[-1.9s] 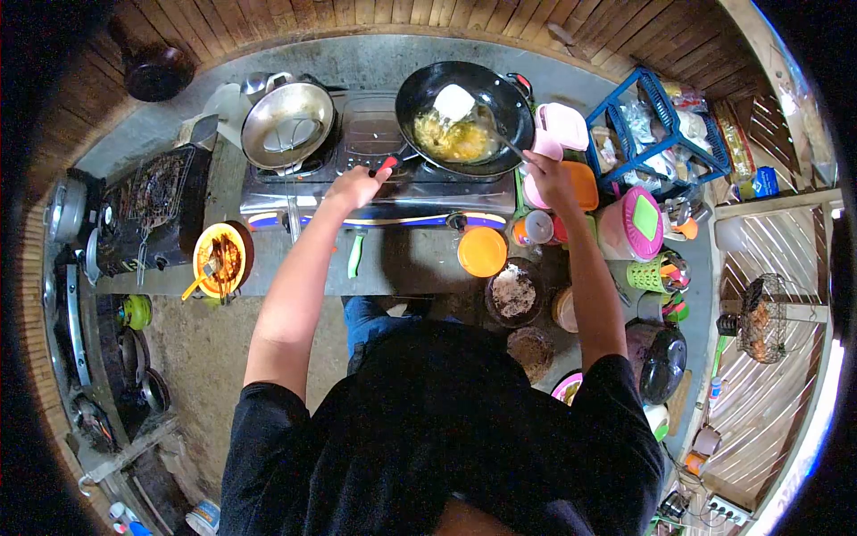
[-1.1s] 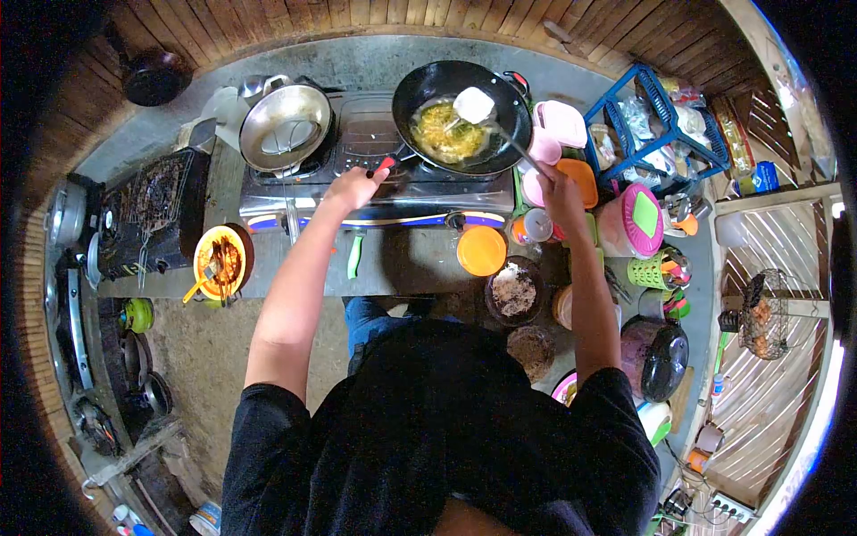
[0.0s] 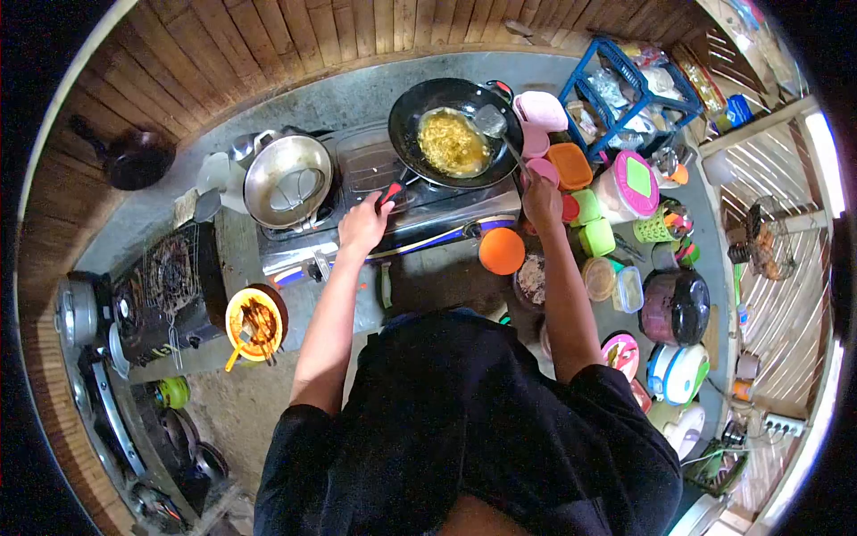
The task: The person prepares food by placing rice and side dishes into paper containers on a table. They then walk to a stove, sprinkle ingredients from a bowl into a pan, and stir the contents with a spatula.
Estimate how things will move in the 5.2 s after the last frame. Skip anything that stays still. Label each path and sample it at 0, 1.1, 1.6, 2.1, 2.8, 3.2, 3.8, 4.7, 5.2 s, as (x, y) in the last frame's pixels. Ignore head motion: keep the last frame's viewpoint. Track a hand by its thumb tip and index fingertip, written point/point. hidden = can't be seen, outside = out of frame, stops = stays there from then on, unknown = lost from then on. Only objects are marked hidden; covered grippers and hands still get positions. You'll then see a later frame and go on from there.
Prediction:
metal spatula: (508, 143) (454, 165) (509, 136) (471, 144) (472, 158) (507, 145) (498, 135) (510, 150) (481, 143)
right hand: (531, 174)/(533, 167) (490, 205)/(479, 184) (532, 165)/(532, 159) (516, 171)/(510, 166) (515, 184)/(510, 179) (534, 178)/(532, 166) (527, 169)/(524, 161) (540, 179)/(537, 169) (518, 177)/(513, 167)

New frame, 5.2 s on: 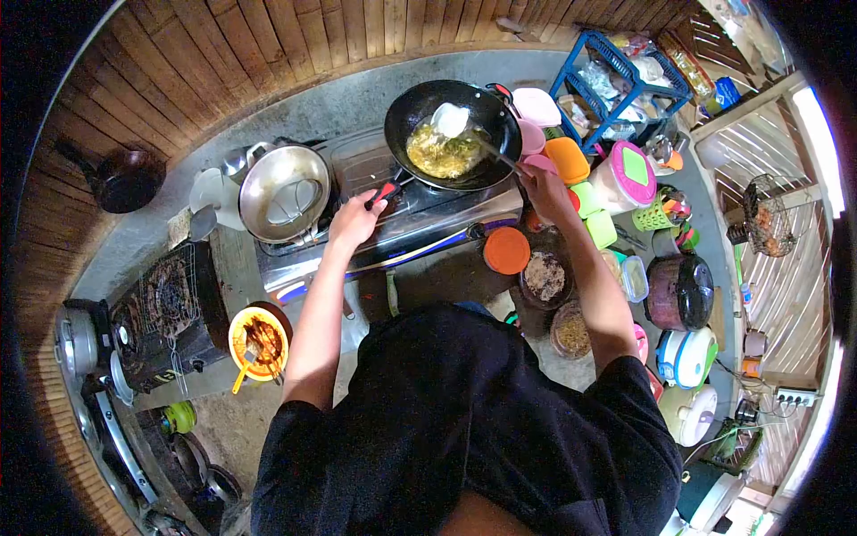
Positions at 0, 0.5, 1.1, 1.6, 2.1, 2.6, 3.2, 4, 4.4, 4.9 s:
metal spatula: (482, 142) (477, 160) (500, 157) (509, 136) (480, 167) (491, 149) (507, 135) (501, 131) (486, 156) (492, 162)
right hand: (522, 174)/(516, 164) (510, 174)/(504, 167) (539, 183)/(534, 172) (543, 168)/(540, 160) (523, 182)/(517, 180) (523, 173)/(521, 163) (538, 170)/(536, 159) (530, 163)/(526, 154) (510, 169)/(505, 163) (531, 180)/(527, 173)

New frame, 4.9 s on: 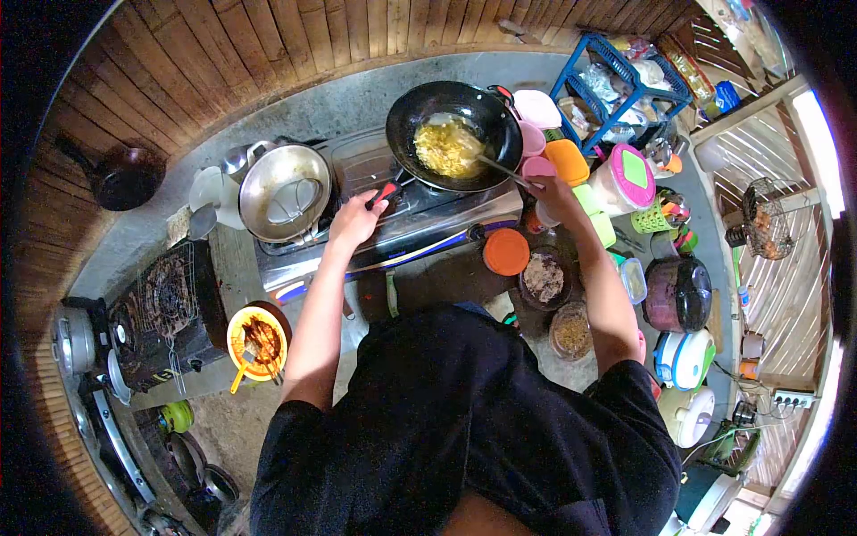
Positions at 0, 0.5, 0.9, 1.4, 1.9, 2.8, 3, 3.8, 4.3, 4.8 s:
metal spatula: (493, 163) (508, 135) (487, 173) (508, 142) (488, 143) (514, 143) (515, 163) (500, 155) (503, 132) (477, 156)
right hand: (532, 182)/(527, 174) (541, 169)/(537, 159) (528, 188)/(522, 185) (536, 172)/(531, 159) (524, 175)/(519, 163) (542, 173)/(539, 162) (550, 181)/(547, 174) (534, 180)/(530, 173) (535, 170)/(532, 159) (515, 178)/(511, 171)

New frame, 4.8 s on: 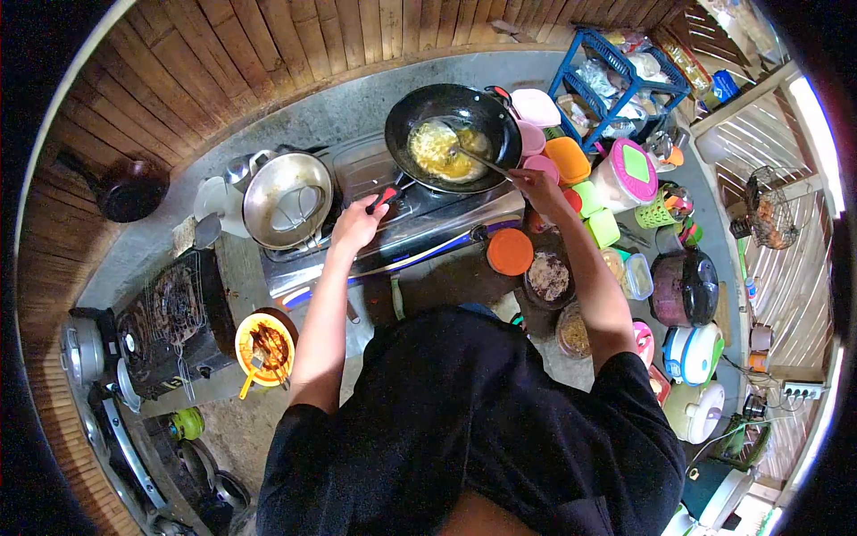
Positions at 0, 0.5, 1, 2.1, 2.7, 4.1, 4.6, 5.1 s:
metal spatula: (475, 157) (498, 157) (495, 136) (492, 168) (501, 142) (503, 135) (469, 154) (501, 153)
right hand: (514, 178)/(510, 171) (538, 180)/(532, 169) (528, 170)/(525, 160) (532, 186)/(525, 175) (534, 171)/(530, 161) (534, 168)/(531, 160) (516, 181)/(509, 174) (540, 181)/(540, 174)

